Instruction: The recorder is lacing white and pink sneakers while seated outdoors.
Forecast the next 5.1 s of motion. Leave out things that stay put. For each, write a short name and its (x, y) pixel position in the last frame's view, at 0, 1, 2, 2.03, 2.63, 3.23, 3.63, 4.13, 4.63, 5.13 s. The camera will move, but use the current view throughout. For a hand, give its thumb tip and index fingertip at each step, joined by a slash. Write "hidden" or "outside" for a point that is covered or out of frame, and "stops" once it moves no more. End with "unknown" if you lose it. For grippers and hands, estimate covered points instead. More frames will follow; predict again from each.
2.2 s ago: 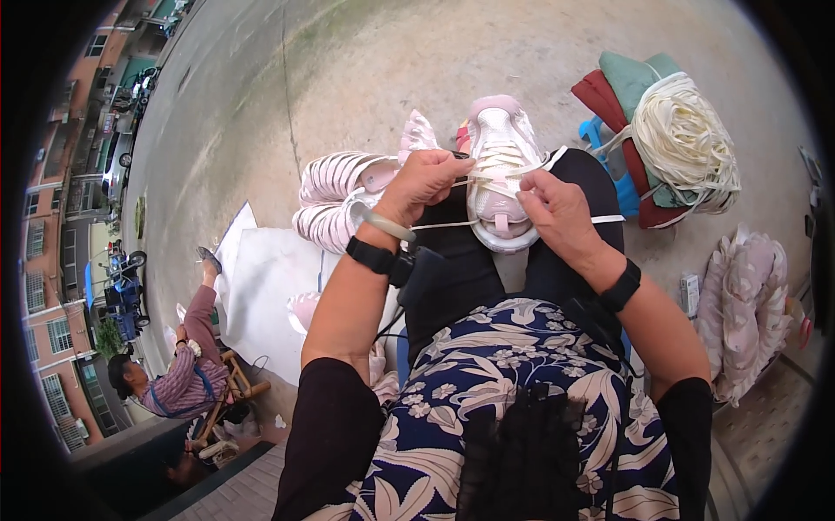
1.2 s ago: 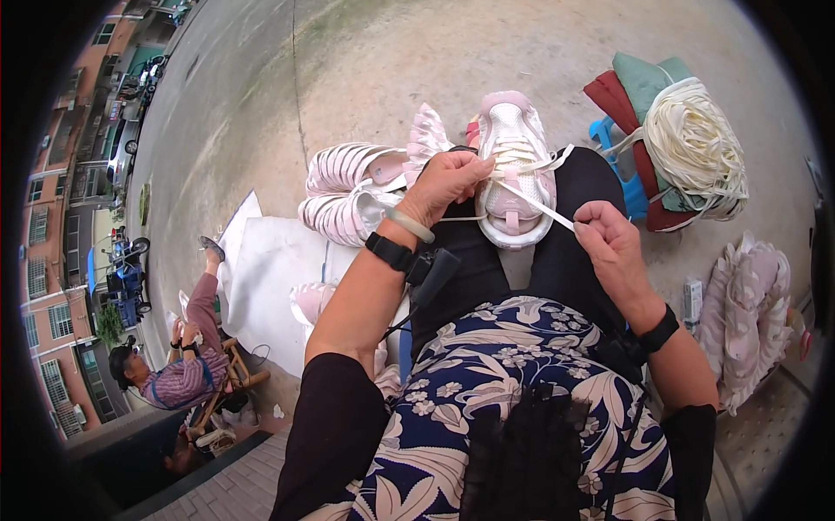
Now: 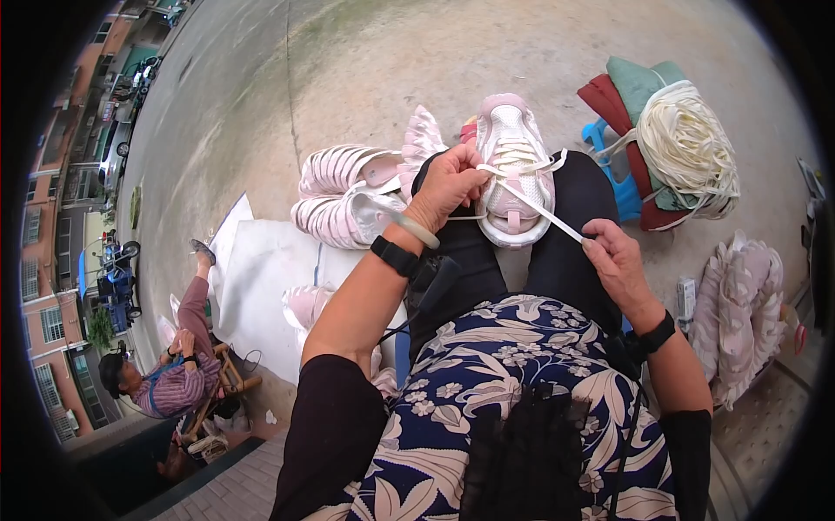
white and pink sneaker upper: (511, 169) (522, 164) (518, 150) (520, 150) (522, 166) (517, 166) (518, 166) (517, 167) (519, 168) (509, 160)
white shoelace: (517, 182) (535, 175) (540, 175) (541, 175) (511, 176) (517, 174) (514, 177) (517, 177) (530, 169) (500, 173)
left hand: (490, 172)/(484, 170) (510, 182)/(514, 171) (530, 178)/(532, 173) (531, 178)/(532, 174) (380, 239)/(378, 237) (465, 200)/(467, 195) (423, 219)/(420, 216) (431, 211)/(429, 201) (512, 313)/(510, 309) (497, 301)/(492, 301)
right hand: (587, 242)/(587, 232) (561, 198)/(567, 192) (543, 191)/(542, 170) (543, 191)/(543, 170) (550, 194)/(553, 171) (545, 199)/(564, 186) (545, 200)/(563, 185) (574, 201)/(575, 192) (560, 188)/(557, 177) (516, 179)/(513, 169)

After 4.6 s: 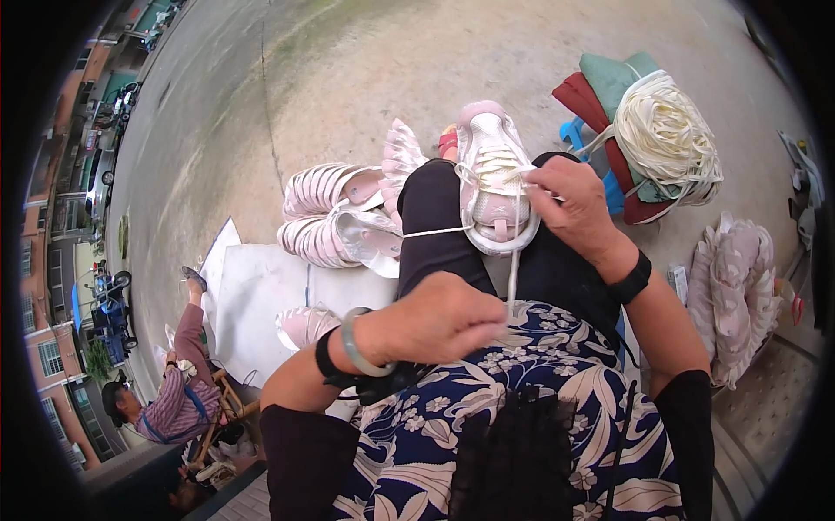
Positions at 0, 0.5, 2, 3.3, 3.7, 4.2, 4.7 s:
white shoelace: (506, 180) (477, 186) (496, 185) (501, 184) stops
left hand: (499, 325)/(497, 321) (483, 314)/(478, 315) (377, 211)/(362, 228) (452, 212)/(451, 219) (455, 213)/(452, 214) (461, 219)/(462, 219) (466, 195)/(469, 201)
right hand: (538, 195)/(535, 184) (494, 189)/(490, 180) (612, 202)/(613, 215) (540, 185)/(548, 184) (540, 191)/(546, 192) (528, 187)/(540, 189) (493, 223)/(497, 234)

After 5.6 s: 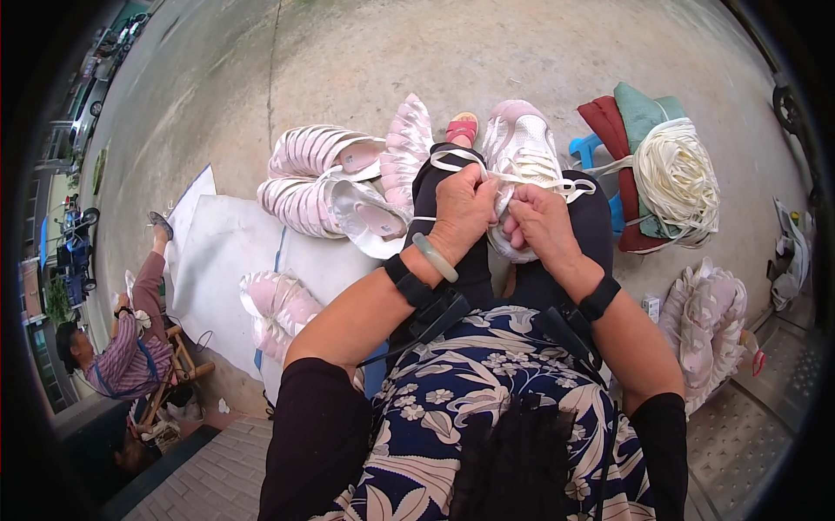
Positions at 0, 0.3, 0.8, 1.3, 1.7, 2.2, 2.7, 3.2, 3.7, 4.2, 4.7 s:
white and pink sneaker upper: (524, 172) (525, 171) (521, 181) (525, 174) (519, 172) (519, 157) (523, 151) (529, 186) stops
white shoelace: (522, 177) (524, 176) (530, 191) (540, 187) (526, 183) (523, 177) (534, 166) (535, 204) (531, 195) stops
left hand: (495, 180)/(494, 189) (505, 184)/(492, 195) (481, 178)/(482, 188) (530, 218)/(532, 210) (542, 214)/(550, 215) (549, 197)/(557, 205) (552, 195)/(553, 203) (498, 219)/(496, 222) (412, 223)/(416, 227) (355, 222)/(358, 226) (349, 203)/(328, 190)
right hand: (512, 203)/(504, 208) (509, 201)/(500, 204) (586, 259)/(582, 266) (581, 212)/(580, 212) (559, 198)/(562, 215) (564, 190)/(568, 201) (570, 179)/(574, 189) (587, 187)/(589, 207) (595, 212)/(590, 215) (605, 204)/(599, 205) (588, 225)/(583, 220)

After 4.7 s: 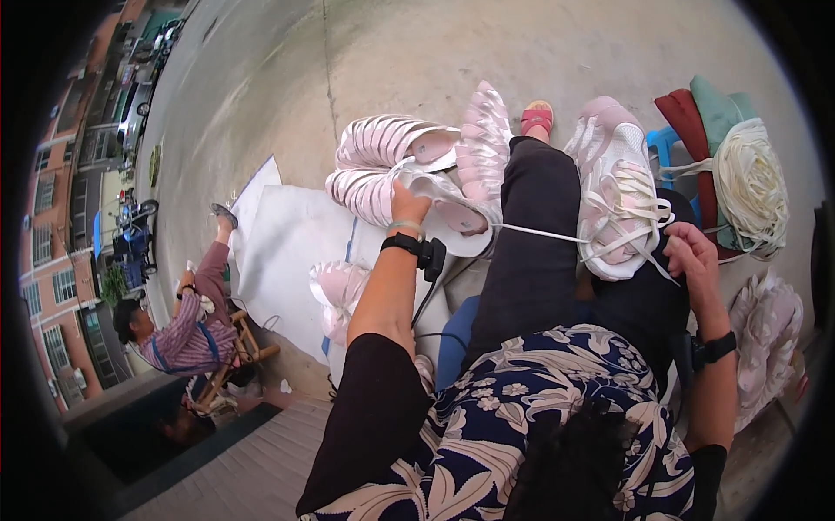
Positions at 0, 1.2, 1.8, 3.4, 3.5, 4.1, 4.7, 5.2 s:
white and pink sneaker upper: (613, 190) (595, 184) (604, 188) hidden hidden hidden hidden (602, 120)
white and pink sneaker upper: (450, 212) (506, 216) (515, 153) (608, 217) (611, 220) (629, 231) (613, 207) (626, 204)
left hand: (426, 197)/(403, 183) (474, 153)/(480, 145) (507, 240)/(496, 198) (625, 119)/(615, 114) (629, 121)/(621, 113) (638, 153)/(630, 159) (596, 249)/(570, 223) (580, 217)/(571, 212)
right hand: (673, 239)/(668, 233) (634, 209)/(637, 211) (640, 209)/(645, 215) (635, 273)/(621, 217) (637, 275)/(623, 219) (670, 303)/(660, 272) (659, 255)/(645, 240) (663, 240)/(669, 214)

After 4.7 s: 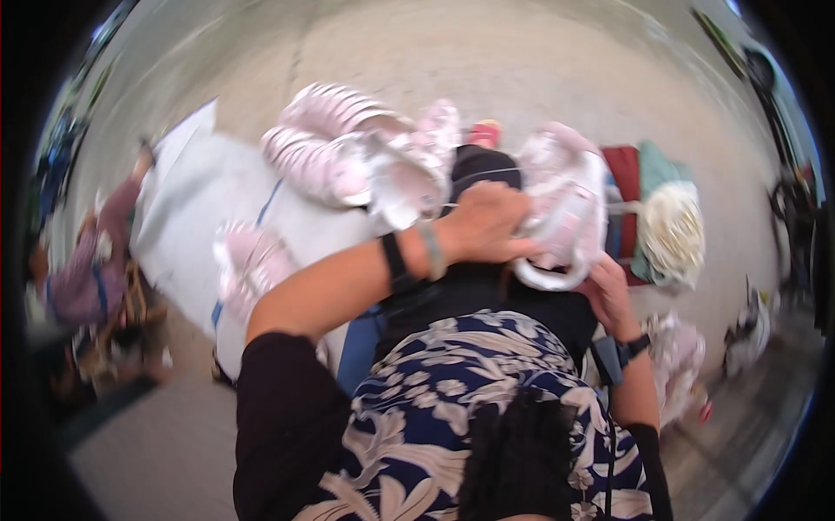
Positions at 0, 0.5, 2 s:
left hand: (542, 243)/(522, 217) (533, 214)/(525, 208) (529, 213)/(525, 210)
right hand: (592, 264)/(578, 251) (600, 250)/(606, 233) (578, 238)/(583, 232)

